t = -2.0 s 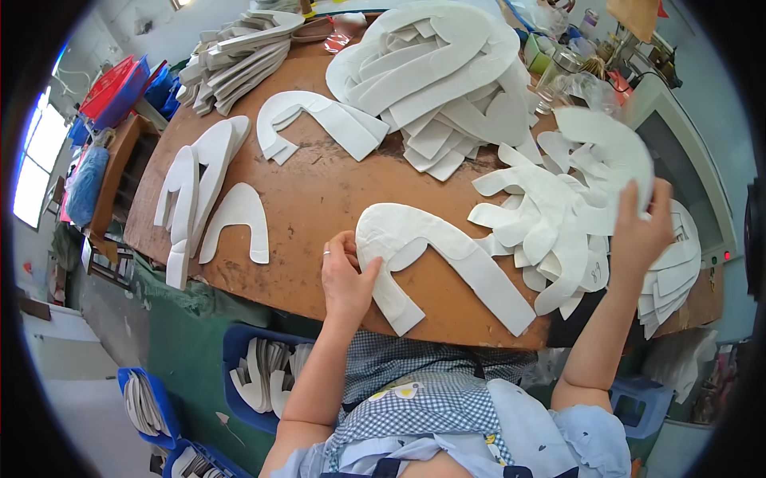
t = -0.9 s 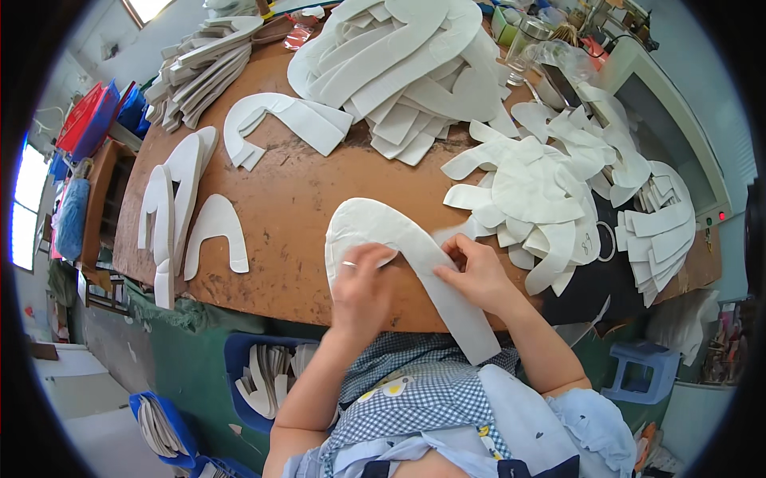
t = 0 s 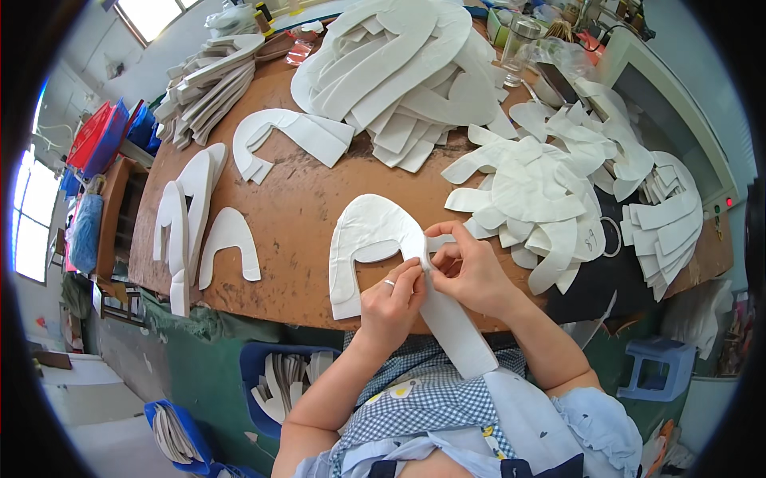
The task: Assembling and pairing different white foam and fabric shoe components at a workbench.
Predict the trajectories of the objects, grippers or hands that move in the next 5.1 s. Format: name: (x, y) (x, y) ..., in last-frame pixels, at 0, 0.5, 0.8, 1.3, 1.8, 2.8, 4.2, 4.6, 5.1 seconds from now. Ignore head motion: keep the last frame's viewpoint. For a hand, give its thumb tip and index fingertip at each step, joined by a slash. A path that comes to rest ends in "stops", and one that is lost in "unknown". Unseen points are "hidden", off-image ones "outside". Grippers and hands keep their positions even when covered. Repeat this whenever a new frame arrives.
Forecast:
thin white U-shaped fabric piece: (230, 228) (230, 228) (230, 228) (230, 228) (230, 228) (230, 228) (413, 209) (363, 239) (409, 248)
large white foam horseshoe piece: (377, 220) (372, 219) (381, 232) (405, 217) (411, 216) (431, 190) (376, 206) stops
white U-shaped backing paper: (371, 216) (367, 215) (369, 242) (395, 219) (339, 201) (641, 117) (605, 114) stops
left hand: (420, 278)/(420, 271) (409, 269)/(407, 265) (344, 241)/(348, 237) (261, 237)/(259, 227) (288, 215)/(291, 218) (395, 284)/(398, 273) (405, 307)/(392, 299) (360, 269)/(348, 240) (381, 278)/(378, 279)
right hand: (433, 275)/(431, 239) (432, 272)/(429, 237) (458, 268)/(454, 238) (487, 254)/(486, 228) (434, 239)/(428, 232) (665, 127)/(661, 122) (434, 231)/(425, 209) (417, 272)/(397, 248) (435, 248)/(442, 247)

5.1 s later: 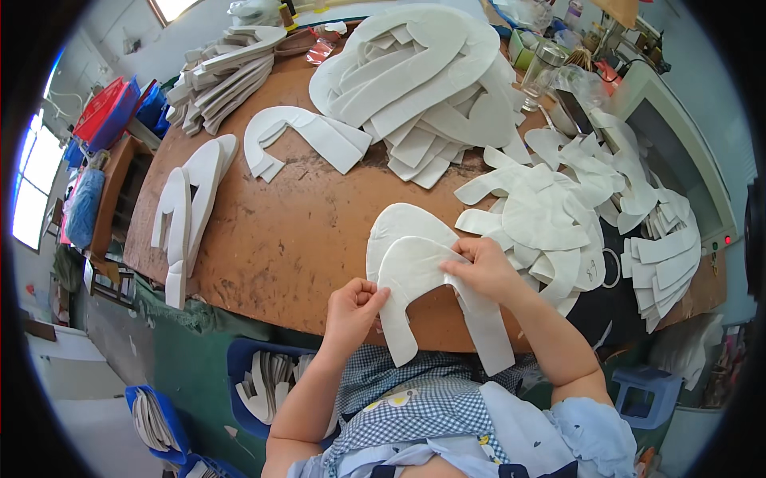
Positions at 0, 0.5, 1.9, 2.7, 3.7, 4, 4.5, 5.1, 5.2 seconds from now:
thin white U-shaped fabric piece: (415, 263) (428, 191) (505, 178) (500, 180) (396, 272) (410, 259) (407, 250) stops
large white foam horseshoe piece: (405, 222) (409, 232) (213, 256) (276, 122) stops
large white foam horseshoe piece: hidden hidden (441, 229) (419, 272) stops
left hand: (386, 291)/(382, 292) (372, 252)/(365, 257) (195, 236)/(201, 212) (362, 201)/(359, 164) (399, 291)/(396, 274) (398, 295)/(353, 253) (381, 264)/(374, 269) (378, 260)/(368, 269) (378, 264)/(366, 266)
right hand: (443, 266)/(449, 265) (461, 194)/(461, 198) (442, 319)/(433, 297) (518, 213)/(534, 209) (444, 297)/(435, 281) (458, 270)/(454, 262) (430, 241)/(441, 247) (422, 242)/(436, 243) (421, 242)/(437, 242)

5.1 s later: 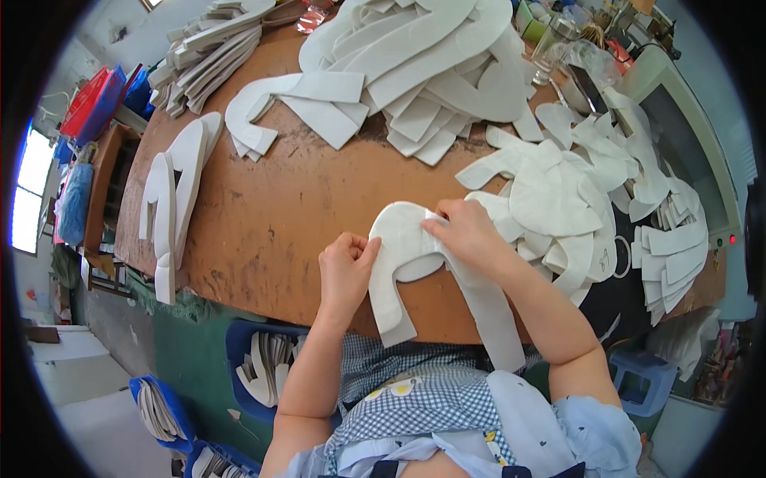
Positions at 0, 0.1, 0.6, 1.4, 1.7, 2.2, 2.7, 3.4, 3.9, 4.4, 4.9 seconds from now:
thin white U-shaped fabric piece: (405, 231) (403, 230) (402, 230) (410, 223) (418, 226) (434, 228) (415, 228) (179, 179) (310, 162) stops
large white foam horseshoe piece: (416, 263) (416, 263) (416, 263) (416, 263) (416, 263) (443, 251) (420, 247) (424, 250) (396, 238) (393, 251) (399, 245)
thin white U-shaped fabric piece: hidden hidden hidden hidden hidden hidden hidden (422, 229) (394, 223) (392, 229) (402, 229)
left hand: (377, 242)/(366, 251) (377, 246)/(364, 248) (380, 281)/(360, 262) (438, 273)/(441, 231) (430, 246)/(426, 206) (419, 245)/(411, 210) (447, 288)/(449, 255) (163, 198)/(170, 193) (432, 280)/(436, 261) (447, 288)/(450, 278) (432, 275)/(431, 268)
right hand: (425, 222)/(440, 222) (424, 222)/(441, 222) (423, 220)/(440, 220) (469, 250)/(477, 230) (438, 291)/(449, 238) (482, 283)/(497, 267) (460, 279)/(452, 269) (487, 291)/(477, 274) (462, 278)/(460, 273) (458, 287)/(454, 279) (453, 287)/(448, 279)

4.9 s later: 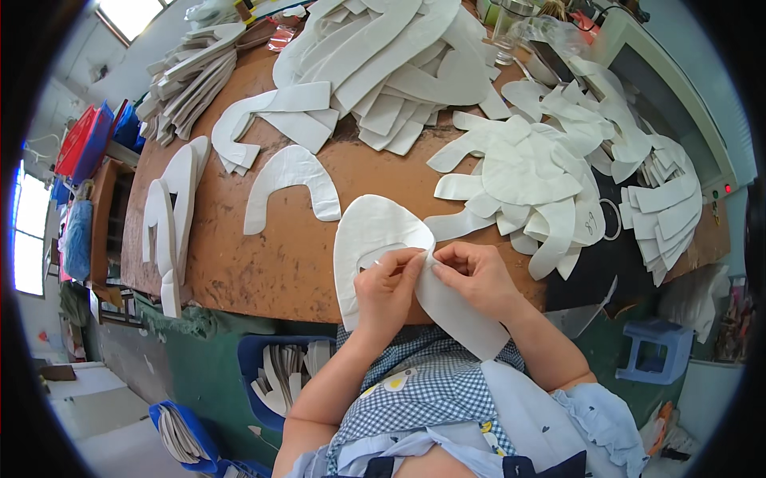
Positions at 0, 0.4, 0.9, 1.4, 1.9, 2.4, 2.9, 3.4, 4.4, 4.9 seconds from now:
large white foam horseshoe piece: (382, 237) (446, 220) (422, 167) (250, 88) (250, 99) stops
thin white U-shaped fabric piece: (379, 220) (291, 196) (197, 244) (187, 289) (328, 227) (509, 198) (595, 185) (616, 197) (400, 227) (395, 223)
large white foam horseshoe piece: (189, 158) (189, 158) (189, 158) (189, 158) (189, 158) (153, 197) (441, 216) (397, 150) (409, 247) (409, 247)
left hand: (415, 260)/(413, 254) (236, 213)/(248, 200) (157, 280)/(164, 264) (162, 320)/(168, 310) (305, 234)/(308, 231) (175, 228)/(139, 220) (450, 298)/(412, 235) (359, 191)/(332, 158) (371, 241)/(371, 242) (364, 229)/(357, 239)
right hand: (436, 269)/(431, 263) (516, 267)/(508, 255) (512, 244)/(490, 217) (291, 96)/(283, 90) (355, 226)/(347, 215) (535, 209)/(534, 200) (609, 195)/(608, 194) (628, 201)/(627, 199) (412, 206)/(419, 211) (408, 203)/(419, 207)

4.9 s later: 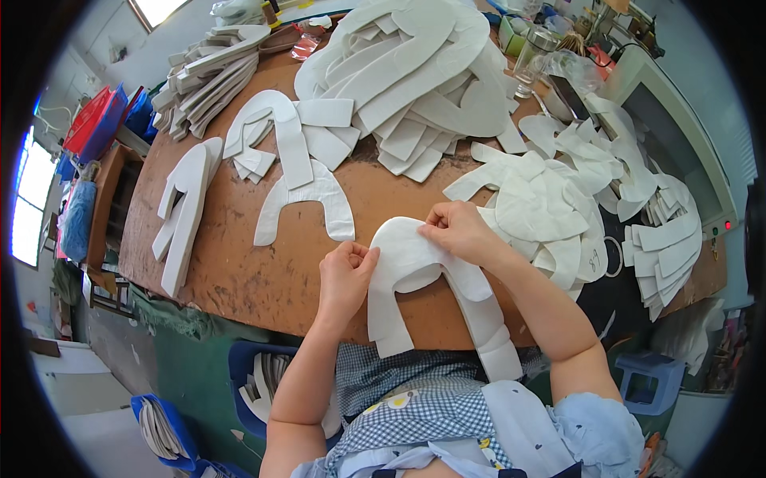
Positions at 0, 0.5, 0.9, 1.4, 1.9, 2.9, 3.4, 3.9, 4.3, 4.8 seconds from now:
thin white U-shaped fabric piece: (407, 247) (406, 245) (400, 245) (403, 243) (409, 238) (416, 240) (419, 243) (408, 240) (434, 269) (316, 233)
large white foam horseshoe piece: (416, 276) (416, 276) (416, 276) (416, 276) (416, 276) (416, 276) (423, 268) (414, 263) (439, 279) (321, 245)
left hand: (375, 250)/(368, 259) (380, 263)/(365, 256) (375, 290)/(358, 272) (376, 287)/(357, 257) (440, 304)/(440, 252) (417, 251)/(404, 211) (414, 297)/(401, 248) (397, 281)/(374, 253) (411, 309)/(412, 295) (288, 224)/(299, 210)
right hand: (421, 229)/(431, 233) (418, 230)/(431, 228) (417, 239)/(429, 230) (418, 237)/(431, 228) (473, 265)/(478, 242) (443, 332)/(466, 276) (461, 289)/(475, 268) (466, 290)/(476, 268) (490, 269)/(488, 248) (484, 306)/(462, 282)

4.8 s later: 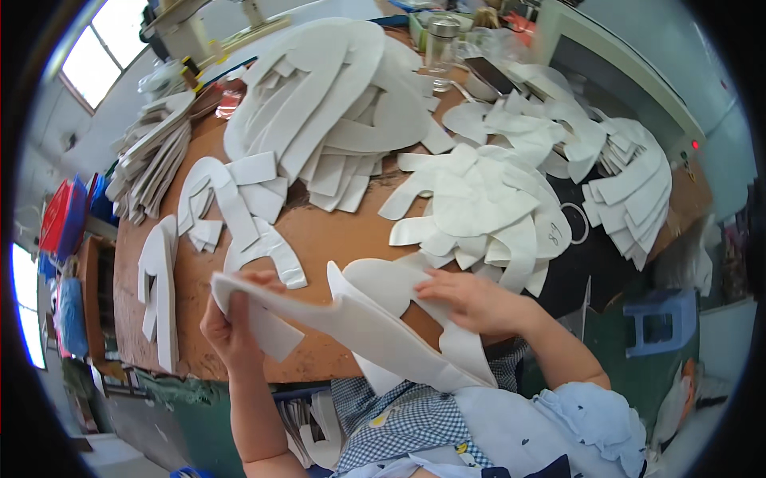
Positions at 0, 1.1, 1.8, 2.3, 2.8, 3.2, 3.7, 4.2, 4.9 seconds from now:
thin white U-shaped fabric piece: (261, 245) (261, 245) (261, 245) (261, 245) (223, 299) (190, 301) (375, 304) (427, 289) (376, 275)
thin white U-shaped fabric piece: (254, 296) (130, 112) (162, 124) (184, 197) stops
large white foam horseshoe piece: (266, 304) (146, 127) (174, 127) (190, 191) stops
large white foam horseshoe piece: (349, 293) hidden (403, 261) (403, 262) (384, 265) (364, 297) (344, 290) (368, 276) (363, 256)
large white foam horseshoe piece: (385, 282) (362, 281) (362, 281) (362, 281) (362, 281) (331, 302) (327, 294) (342, 266) (345, 261)
left hand: (234, 292)/(244, 275) (120, 156)/(132, 157) (152, 155)/(159, 154) (231, 242)/(212, 241) (202, 324)/(207, 322) (176, 344)/(172, 332) (349, 341)/(348, 328) (370, 319)/(349, 286) (353, 291)/(348, 305)
right hand: (451, 313)/(421, 296) (419, 260)/(397, 247) (452, 306)/(436, 279) (446, 301)/(444, 270) (436, 288)/(432, 260) (428, 294)/(421, 269) (407, 307)/(373, 272) (446, 273)/(435, 269) (384, 257)/(397, 255)

